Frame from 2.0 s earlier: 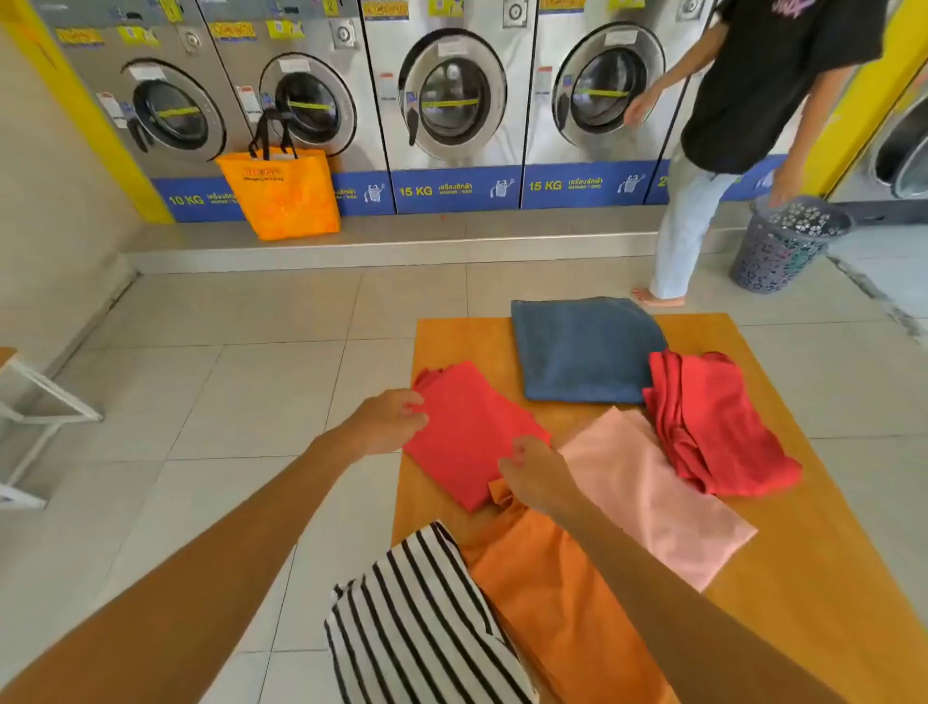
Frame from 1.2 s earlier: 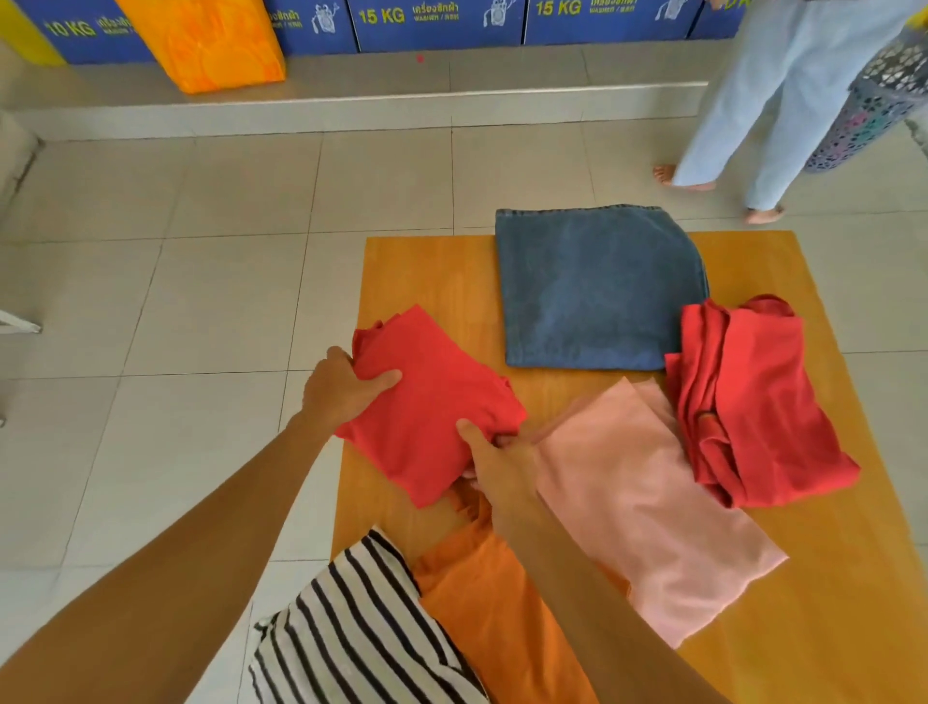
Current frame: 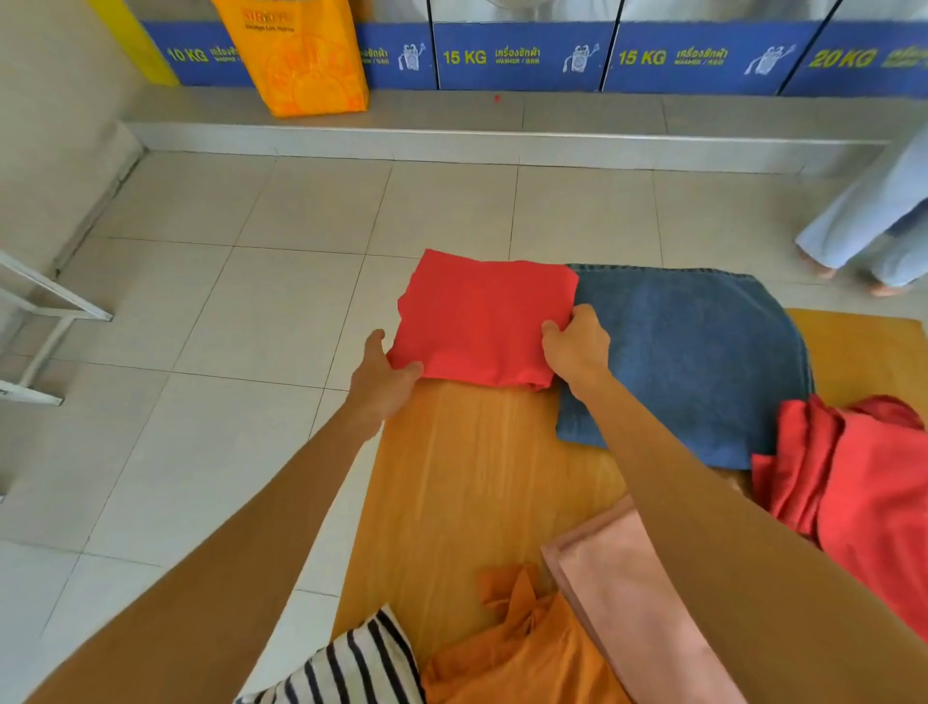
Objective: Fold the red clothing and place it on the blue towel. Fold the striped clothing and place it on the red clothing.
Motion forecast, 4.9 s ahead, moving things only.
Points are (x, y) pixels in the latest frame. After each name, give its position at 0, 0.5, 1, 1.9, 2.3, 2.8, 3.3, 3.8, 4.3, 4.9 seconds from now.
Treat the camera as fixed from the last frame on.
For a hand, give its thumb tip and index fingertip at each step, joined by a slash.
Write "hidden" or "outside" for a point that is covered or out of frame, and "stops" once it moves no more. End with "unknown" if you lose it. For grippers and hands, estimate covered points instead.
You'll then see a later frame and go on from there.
black and white striped garment: (348, 675) (348, 675) outside outside outside outside (461, 484) (467, 440) stops
orange garment: (522, 653) (522, 653) (522, 653) (522, 653) (522, 653) (522, 653) (522, 653) (522, 653) outside outside
left hand: (422, 361)/(387, 334) (275, 655)/(291, 625) outside outside/(342, 670) outside/(311, 675) outside/(307, 689) (400, 442)/(394, 408) (423, 441)/(407, 402) outside/(506, 617) outside/(408, 669)
right hand: (550, 322)/(563, 322) outside/(404, 638) outside outside outside outside (536, 451)/(519, 441) (510, 452)/(525, 411) (554, 697)/(556, 636) outside

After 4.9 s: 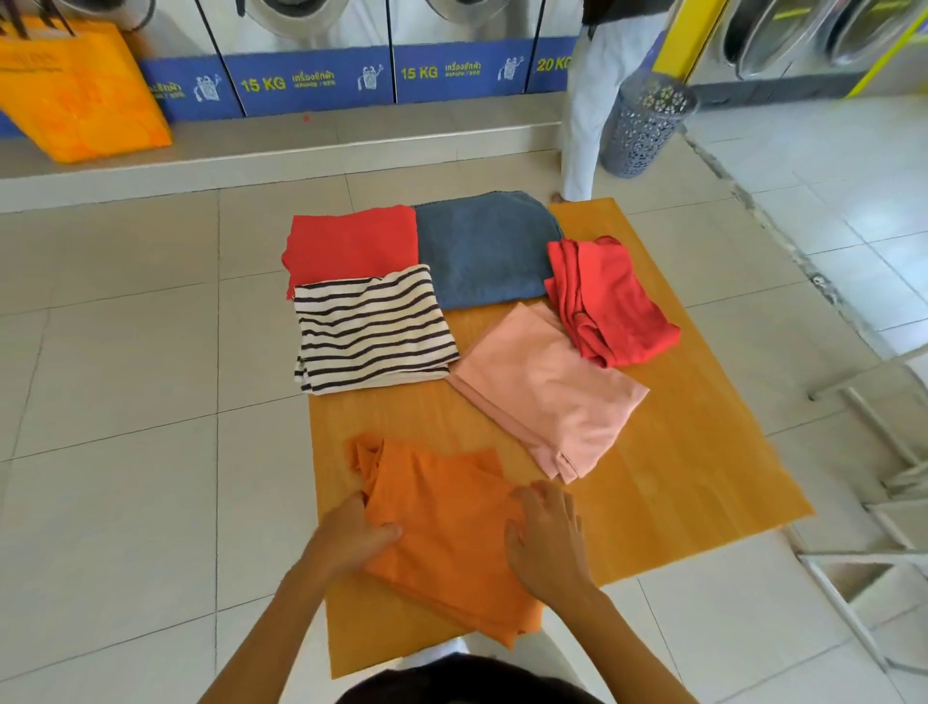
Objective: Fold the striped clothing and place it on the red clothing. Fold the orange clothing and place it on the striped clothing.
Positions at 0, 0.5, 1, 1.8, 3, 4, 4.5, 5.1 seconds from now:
orange garment: (447, 534) (425, 550) (428, 544) (397, 424) (393, 453) (395, 444) stops
pink garment: (548, 389) (548, 389) (548, 389) (548, 389) (548, 389) (548, 389) (547, 392) (552, 409)
left hand: (413, 522)/(380, 484) (393, 528)/(343, 480) (374, 515)/(338, 485) (341, 412)/(330, 390) (333, 478)/(316, 437) (421, 458)/(416, 429) (500, 370)/(491, 349) (545, 368)/(532, 345)
right hand: (514, 522)/(511, 493) (459, 545)/(478, 486) (480, 515)/(472, 474) (441, 389)/(426, 371) (479, 486)/(474, 429) (526, 458)/(525, 425) (601, 408)/(602, 387) (597, 407)/(600, 381)

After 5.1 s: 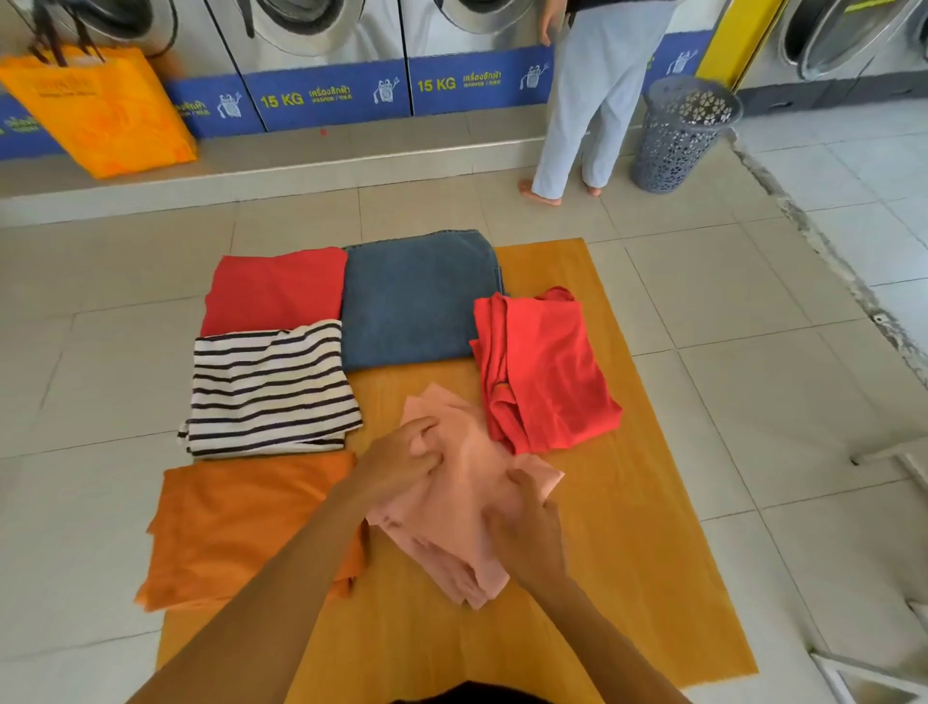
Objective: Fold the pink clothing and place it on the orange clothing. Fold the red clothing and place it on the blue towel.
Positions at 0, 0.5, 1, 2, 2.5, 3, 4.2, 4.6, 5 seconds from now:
pink garment: (457, 494) (369, 586) outside (243, 700) outside (224, 680) stops
bulky folded red shorts: (542, 372) (542, 372) (542, 372) (542, 372) (542, 372) (542, 372) (540, 405) (527, 447) (529, 466)
left hand: (441, 451)/(440, 419) (321, 555)/(318, 531) (161, 695)/(166, 669) (169, 674)/(174, 634) (154, 676)/(163, 639) (250, 600)/(248, 563) (537, 470)/(534, 467) (481, 470)/(471, 416) (434, 422)/(453, 421)
right hand: (491, 506)/(506, 471) (435, 544)/(423, 518) (279, 684)/(281, 635) (299, 673)/(305, 595) (289, 678)/(299, 598) (351, 631)/(335, 580) (576, 409)/(575, 425) (528, 425)/(531, 411) (542, 455)/(515, 417)

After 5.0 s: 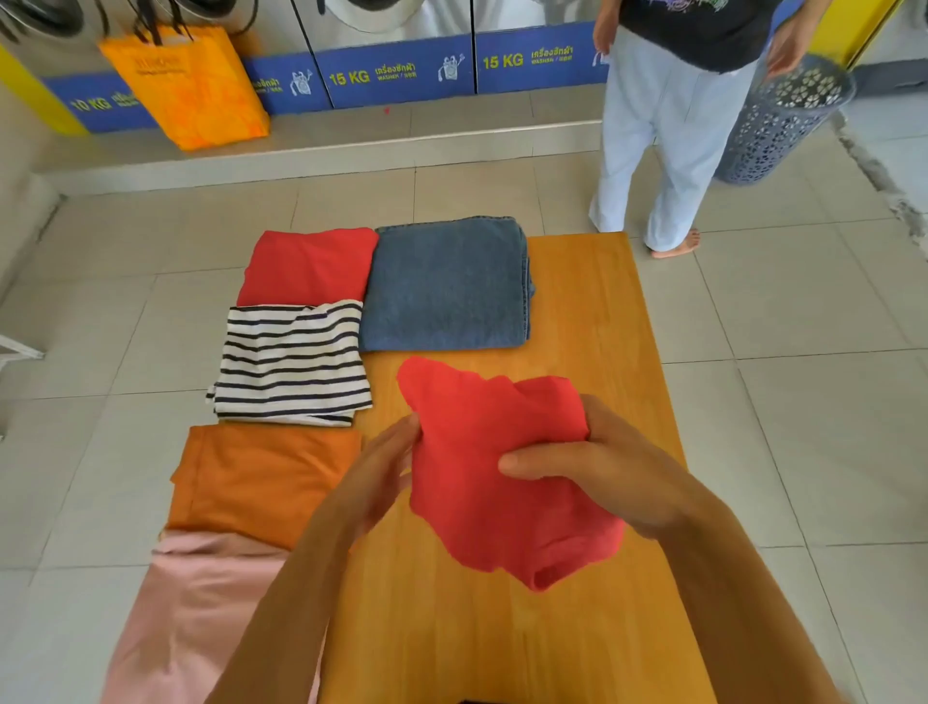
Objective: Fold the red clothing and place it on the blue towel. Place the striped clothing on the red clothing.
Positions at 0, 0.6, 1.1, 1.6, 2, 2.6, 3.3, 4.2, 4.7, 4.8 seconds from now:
black and white striped garment: (290, 363) (290, 363) (290, 363) (290, 363) (290, 363) (290, 363) (290, 363) (270, 357) (246, 348) (228, 330)
bulky folded red shorts: (508, 472) (472, 472) (436, 397) (444, 406) stops
left hand: (423, 414)/(448, 413) (377, 426)/(400, 429) (371, 356)/(384, 370) (375, 376)/(364, 372) (330, 461)/(335, 450) (205, 486)/(218, 470) (190, 484)/(202, 468) (234, 361)/(212, 357) (264, 367)/(259, 362) (252, 355)/(252, 351)
right hand: (502, 466)/(484, 421) (493, 431)/(494, 419) (474, 355)/(485, 355) (506, 374)/(519, 380) (501, 417)/(499, 409) (286, 477)/(275, 470) (286, 467)/(278, 462) (335, 362)/(360, 357) (312, 353)/(317, 350) (312, 339)/(314, 338)

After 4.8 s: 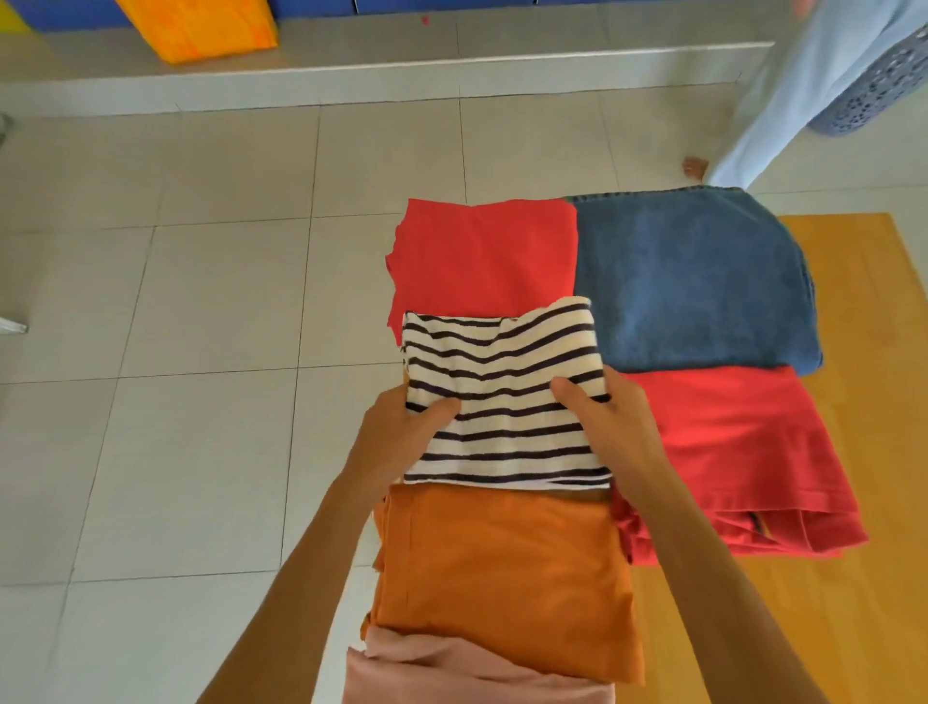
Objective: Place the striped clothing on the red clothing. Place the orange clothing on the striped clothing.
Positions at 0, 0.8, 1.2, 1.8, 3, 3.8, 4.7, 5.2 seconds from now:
black and white striped garment: (505, 395) (485, 259) (486, 269) (488, 341) stops
orange garment: (506, 578) (506, 578) (506, 578) (501, 574) (499, 386) (500, 236) (482, 248) (487, 264)
left hand: (460, 400)/(450, 390) (418, 249)/(412, 247) (425, 291)/(393, 278) (430, 565)/(392, 554) (412, 346)/(390, 333) (408, 179)/(394, 186) (395, 231)/(385, 235) (395, 302)/(374, 298)
right hand: (557, 379)/(556, 377) (557, 234)/(561, 247) (555, 288)/(575, 269) (584, 581)/(623, 545) (602, 364)/(592, 378) (589, 190)/(582, 201) (576, 227)/(574, 246) (582, 271)/(585, 277)

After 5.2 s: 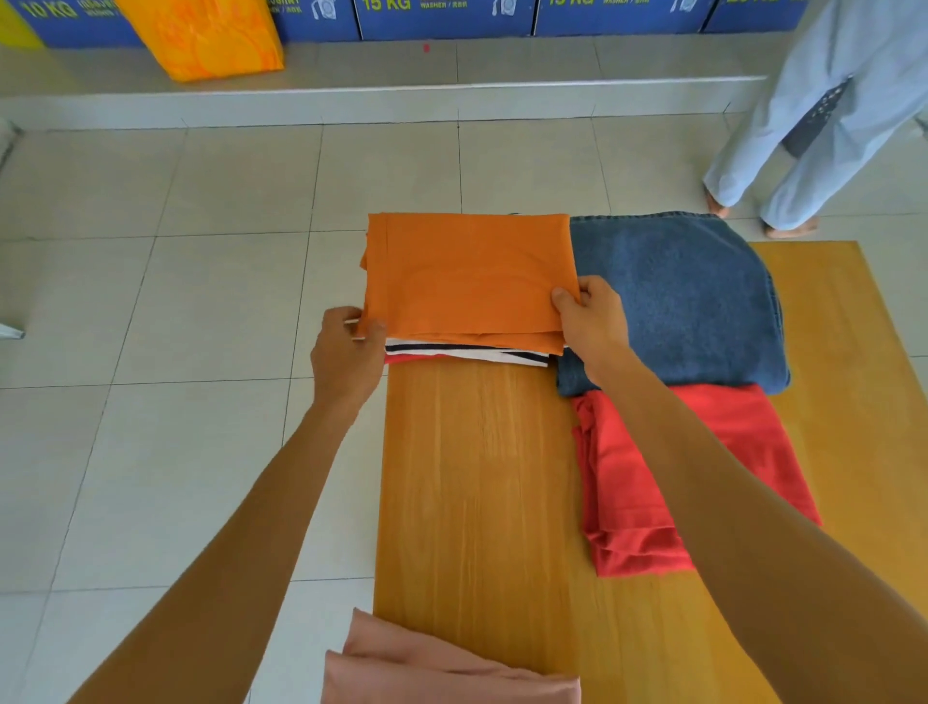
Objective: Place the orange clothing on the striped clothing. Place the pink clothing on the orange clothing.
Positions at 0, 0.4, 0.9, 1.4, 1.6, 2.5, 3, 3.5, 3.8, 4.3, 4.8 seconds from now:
pink garment: (447, 671) (447, 671) outside (454, 671) (465, 651) (474, 604) (477, 604) (471, 587) (469, 522) (460, 322) (470, 268)
left hand: (380, 314)/(360, 310) (378, 558)/(379, 539) (373, 664)/(364, 628) (405, 657)/(375, 673) (380, 651)/(359, 675) (414, 661)/(398, 667) (421, 649)/(397, 640) (421, 605)/(404, 600) (390, 546)/(381, 532) (353, 285)/(363, 282) (376, 208)/(367, 208)
right hand: (560, 288)/(563, 294) (589, 435)/(580, 425) (566, 696)/(569, 695) (567, 643)/(583, 685) (580, 597)/(594, 634) (559, 626)/(560, 588) (563, 622)/(560, 594) (566, 610)/(567, 576) (560, 547)/(562, 514) (551, 313)/(549, 313) (534, 241)/(556, 246)

